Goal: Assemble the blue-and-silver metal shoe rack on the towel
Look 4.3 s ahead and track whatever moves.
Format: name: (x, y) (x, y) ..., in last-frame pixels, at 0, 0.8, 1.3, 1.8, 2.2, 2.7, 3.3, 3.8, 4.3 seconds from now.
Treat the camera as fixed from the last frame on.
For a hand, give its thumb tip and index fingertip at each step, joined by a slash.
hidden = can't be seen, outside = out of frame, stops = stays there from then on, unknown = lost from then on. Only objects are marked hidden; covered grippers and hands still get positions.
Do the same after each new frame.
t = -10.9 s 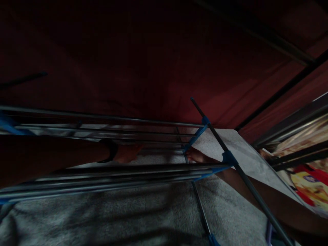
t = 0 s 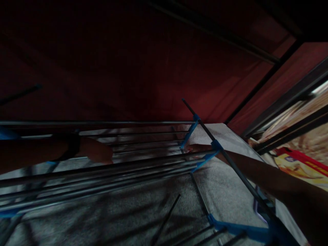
blue-and-silver metal shoe rack: hidden (114, 199) (114, 199) (114, 199) (114, 199) (119, 215) (119, 204) (124, 214) (126, 237)
silver metal rod: (164, 222) (164, 222) outside outside outside outside outside outside outside

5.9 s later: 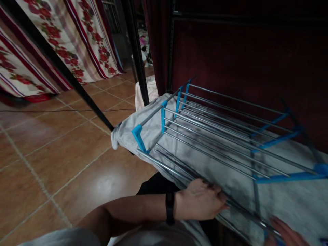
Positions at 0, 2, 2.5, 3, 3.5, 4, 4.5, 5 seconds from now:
blue-and-silver metal shoe rack: (215, 140) (214, 138) (214, 138) (212, 136) (212, 136) (214, 137) (211, 135) (211, 135)
silver metal rod: (205, 189) (208, 182) (208, 184) (208, 184) (208, 182) (205, 182) (194, 174) (194, 174)
silver metal rod: hidden (198, 197) (198, 197) (198, 197) (198, 197) (194, 191) (186, 182) (189, 177)
left hand: (229, 211)/(217, 202) (149, 147)/(150, 141) (149, 144)/(149, 142) (151, 146)/(150, 142) (151, 145)/(150, 143) (146, 143)/(147, 138) (167, 175)/(175, 174) (169, 168)/(174, 167)

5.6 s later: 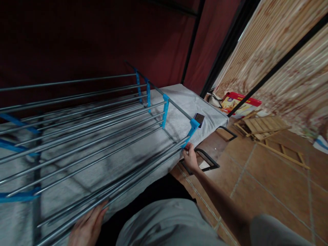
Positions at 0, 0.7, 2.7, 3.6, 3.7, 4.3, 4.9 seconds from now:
blue-and-silver metal shoe rack: (102, 131) (103, 131) hidden (121, 127) (121, 126) (125, 124) (132, 121)
silver metal rod: (123, 191) (118, 191) (128, 164) (129, 168) (130, 167) (132, 165) (137, 161)
left hand: (104, 216)/(107, 205) (102, 215)/(100, 208) (178, 143)/(178, 146) (177, 145)/(179, 147) (176, 144)/(179, 146) (176, 144)/(175, 147) (176, 144)/(175, 147)

